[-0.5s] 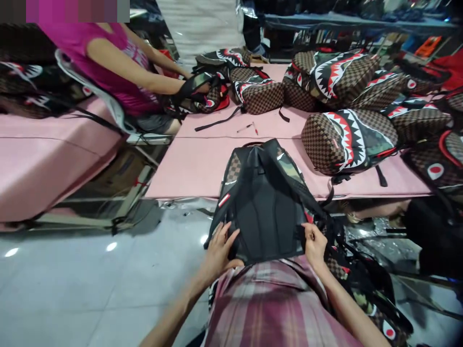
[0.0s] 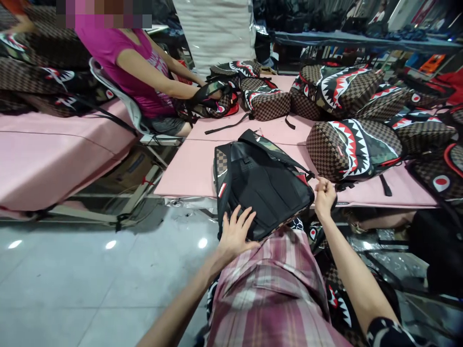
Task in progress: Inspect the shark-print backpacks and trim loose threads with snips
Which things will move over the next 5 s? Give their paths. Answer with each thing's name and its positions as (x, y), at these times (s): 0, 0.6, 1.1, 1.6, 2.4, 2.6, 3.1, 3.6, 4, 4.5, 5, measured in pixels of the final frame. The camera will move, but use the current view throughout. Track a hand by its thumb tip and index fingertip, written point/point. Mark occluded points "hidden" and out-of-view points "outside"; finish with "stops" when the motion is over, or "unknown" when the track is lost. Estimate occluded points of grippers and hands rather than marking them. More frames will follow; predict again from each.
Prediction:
shark-print backpack with black back panel: (260, 185) (267, 179) (269, 178) (269, 178) (269, 176) (271, 175) (271, 178) (272, 180) (272, 179) stops
small black thread snips: hidden (290, 231) (292, 225) (312, 198) (287, 226) (289, 227) (284, 227) (280, 227) (292, 225) (278, 226) (279, 224)
left hand: (259, 243)/(255, 212) (270, 232)/(266, 207) (270, 229)/(268, 207) (272, 223)/(268, 204) (271, 223)/(265, 207) (274, 223)/(277, 216) (266, 219)/(267, 224) (269, 220)/(270, 224) (267, 220)/(266, 226) (267, 220)/(267, 225) (272, 220)/(271, 225)
right hand: (326, 180)/(318, 179) (285, 226)/(283, 215) (291, 221)/(284, 222) (314, 197)/(309, 194) (285, 223)/(279, 224) (284, 225)/(282, 229) (287, 231)/(287, 226) (283, 228)/(283, 227) (297, 228)/(296, 225) (282, 229)/(281, 226) (284, 229)/(283, 227)

